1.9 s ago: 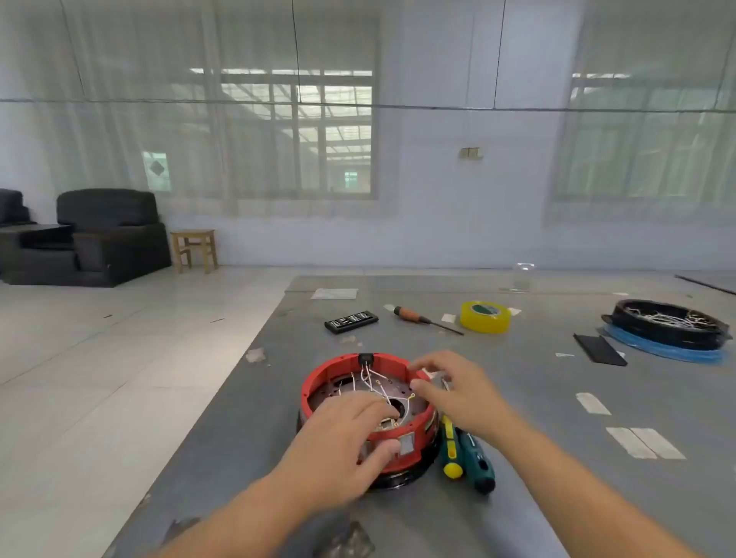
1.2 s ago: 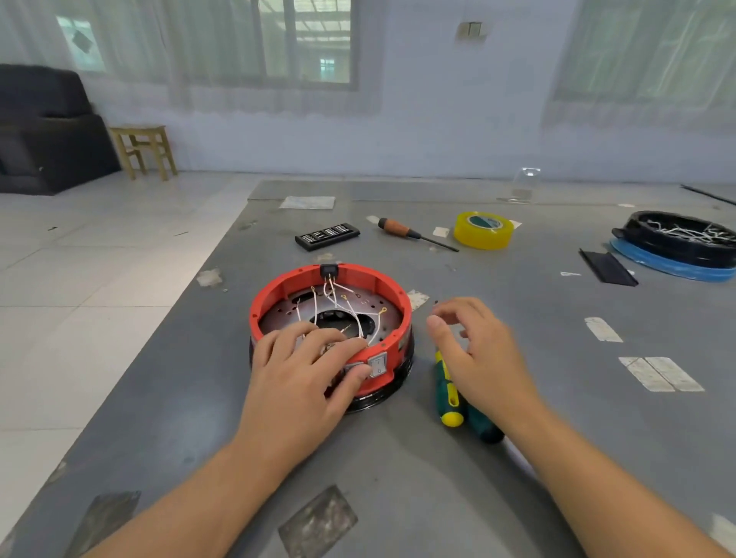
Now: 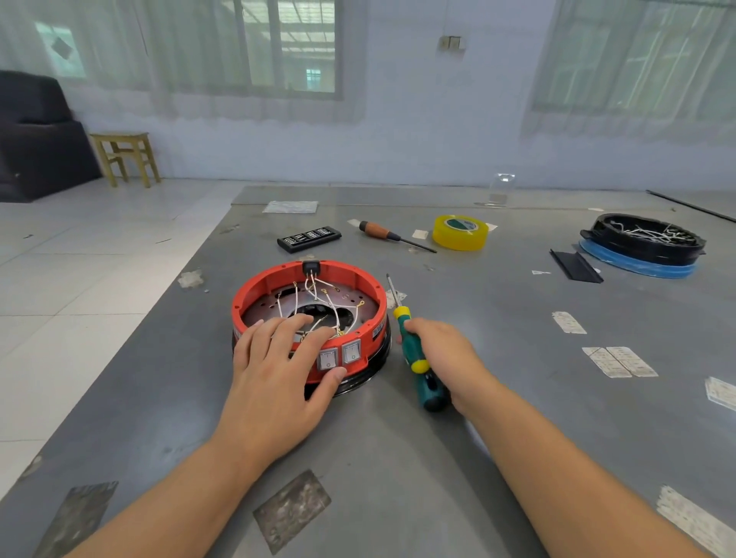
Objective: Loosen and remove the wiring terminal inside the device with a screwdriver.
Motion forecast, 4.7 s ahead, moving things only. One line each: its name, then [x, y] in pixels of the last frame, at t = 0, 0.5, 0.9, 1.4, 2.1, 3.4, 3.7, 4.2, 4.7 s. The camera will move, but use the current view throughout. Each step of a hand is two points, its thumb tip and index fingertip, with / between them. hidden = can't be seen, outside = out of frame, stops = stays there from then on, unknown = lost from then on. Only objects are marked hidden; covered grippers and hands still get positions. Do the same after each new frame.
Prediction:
round red and black appliance housing with wires: [311, 321] [311, 321] [311, 321] [303, 322] [288, 304] [295, 252] [263, 248] [224, 243] [218, 243]
yellow and green screwdriver: [406, 326] [459, 296] [455, 299] stops
long screwdriver with teal and black handle: [422, 374] [422, 374] [422, 374] [399, 348] [347, 338] [322, 312] [313, 313] [260, 316] [257, 348]
left hand: [333, 369]/[323, 336] [334, 368]/[324, 338] [334, 367]/[324, 338] [321, 378]/[315, 331] [306, 374]/[304, 324] [297, 309]/[284, 297] [279, 312]/[249, 298] [244, 304]/[212, 287] [241, 307]/[210, 280]
right hand: [406, 326]/[402, 345] [461, 302]/[471, 312] [453, 302]/[477, 291] [386, 352]/[413, 349] [369, 293]/[381, 325] [335, 289]/[357, 295] [345, 307]/[348, 299] [332, 290]/[332, 275] [346, 329]/[347, 304]

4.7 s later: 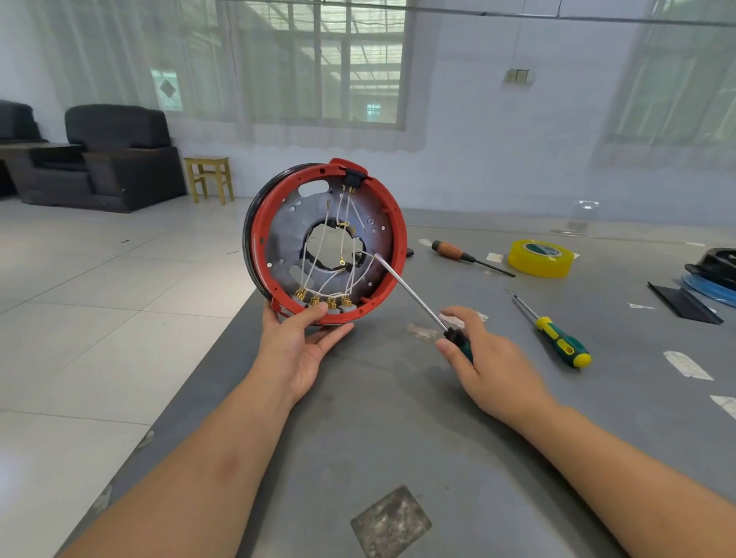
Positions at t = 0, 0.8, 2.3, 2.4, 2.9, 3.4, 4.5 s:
round red and black appliance housing with wires: [327, 244] [335, 250] [352, 252] [355, 252] [340, 250] [314, 244] [342, 244]
long screwdriver with teal and black handle: [447, 329] [444, 343] [444, 346] [445, 346] [444, 344] [430, 345] [446, 340]
left hand: [331, 310]/[303, 282] [332, 315]/[303, 283] [340, 318]/[295, 283] [341, 319]/[297, 283] [333, 316]/[314, 292] [321, 306]/[301, 298] [329, 306]/[314, 287]
right hand: [439, 342]/[439, 317] [449, 347]/[439, 332] [445, 349]/[434, 333] [446, 349]/[433, 331] [446, 352]/[438, 333] [431, 358]/[426, 334] [450, 348]/[443, 334]

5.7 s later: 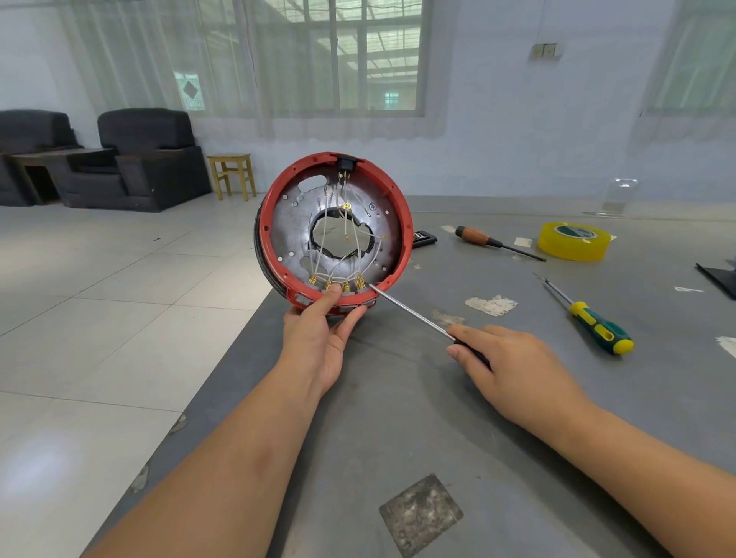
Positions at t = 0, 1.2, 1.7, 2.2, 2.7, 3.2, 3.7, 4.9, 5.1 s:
round red and black appliance housing with wires: [336, 232] [350, 233] [369, 239] [367, 238] [367, 239] [355, 236] [333, 230] [347, 230] [345, 229]
left hand: [343, 290]/[329, 289] [347, 298]/[336, 294] [350, 307]/[340, 297] [350, 308]/[333, 295] [356, 309]/[321, 285] [352, 307]/[322, 291] [344, 299]/[328, 291] stops
right hand: [453, 345]/[446, 333] [462, 344]/[453, 329] [463, 345]/[452, 330] [466, 341]/[456, 329] [467, 340]/[462, 330] [454, 352]/[454, 340] [442, 353]/[443, 346] [459, 343]/[451, 328] [458, 344]/[448, 326]

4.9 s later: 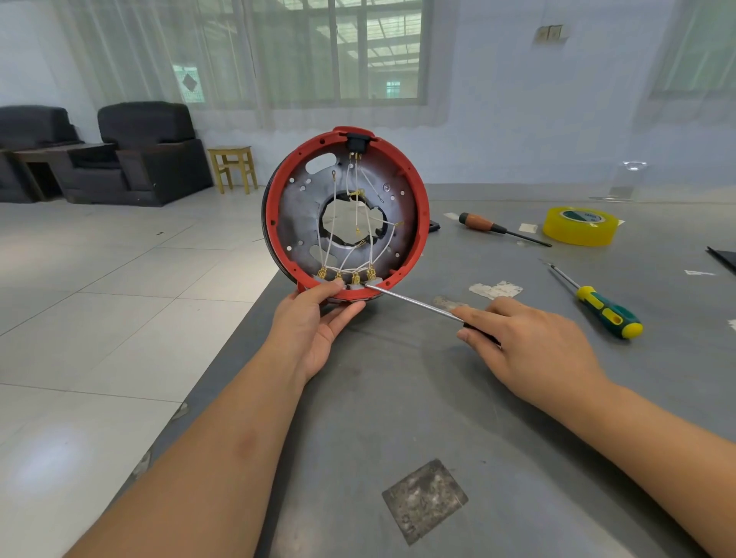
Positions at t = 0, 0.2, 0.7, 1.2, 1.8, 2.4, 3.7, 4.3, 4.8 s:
left hand: [344, 287]/[336, 283] [344, 286]/[337, 282] [345, 284]/[340, 284] [344, 284]/[338, 282] [345, 284]/[339, 282] [344, 287]/[326, 277] [334, 298]/[327, 289] [337, 301]/[329, 289] [334, 294]/[330, 285]
right hand: [463, 328]/[455, 314] [461, 329]/[452, 311] [454, 330]/[444, 314] [462, 329]/[451, 311] [451, 332]/[441, 315] [453, 334]/[442, 318] [472, 344]/[456, 322] [477, 336]/[455, 318] [474, 337]/[453, 314]

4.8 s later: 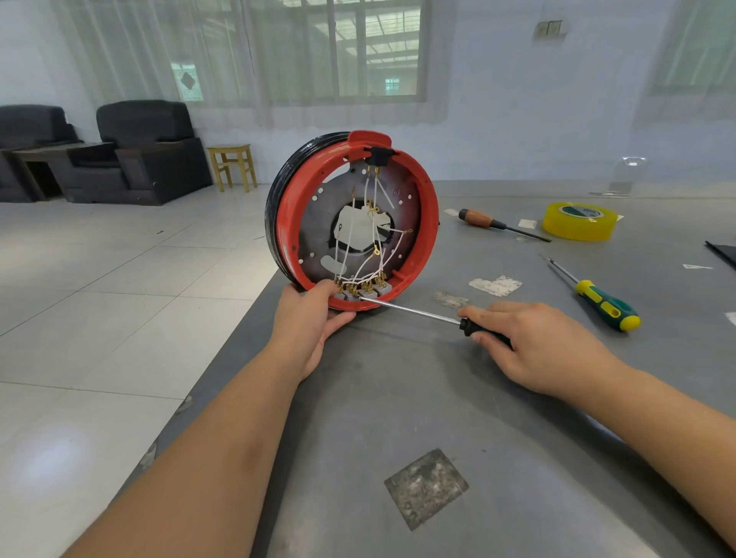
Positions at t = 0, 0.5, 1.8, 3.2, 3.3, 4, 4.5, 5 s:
round red and black appliance housing with wires: [354, 221] [334, 218] [339, 219] [321, 216] [325, 216] stops
long screwdriver with teal and black handle: [462, 323] [455, 316] [460, 318] [441, 324] [444, 324] [456, 320] [453, 321] [449, 322]
left hand: [335, 289]/[331, 280] [327, 287]/[326, 286] [327, 289]/[324, 287] [327, 288]/[330, 288] stops
right hand: [474, 331]/[453, 309] [469, 330]/[451, 304] [473, 330]/[454, 303] [451, 337]/[435, 307] [453, 336]/[438, 307] [467, 333]/[451, 311] [465, 335]/[448, 313] [460, 336]/[442, 311]

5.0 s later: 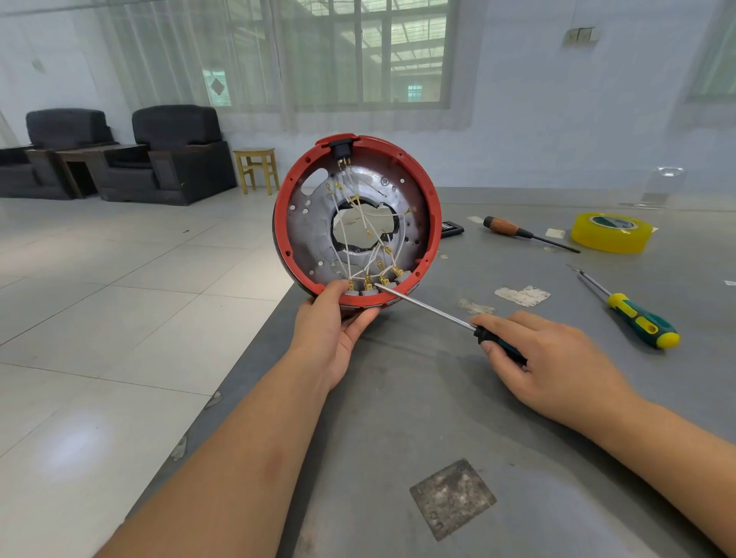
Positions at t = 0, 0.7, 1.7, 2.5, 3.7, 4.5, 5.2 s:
round red and black appliance housing with wires: [358, 222] [382, 228] [413, 246] [378, 230] [371, 229] [351, 227] [343, 226]
left hand: [350, 286]/[348, 289] [356, 273]/[338, 277] [337, 293]/[349, 304] [355, 303]/[358, 310] [355, 301]/[351, 299] [346, 308]/[349, 306] [343, 307]/[345, 304]

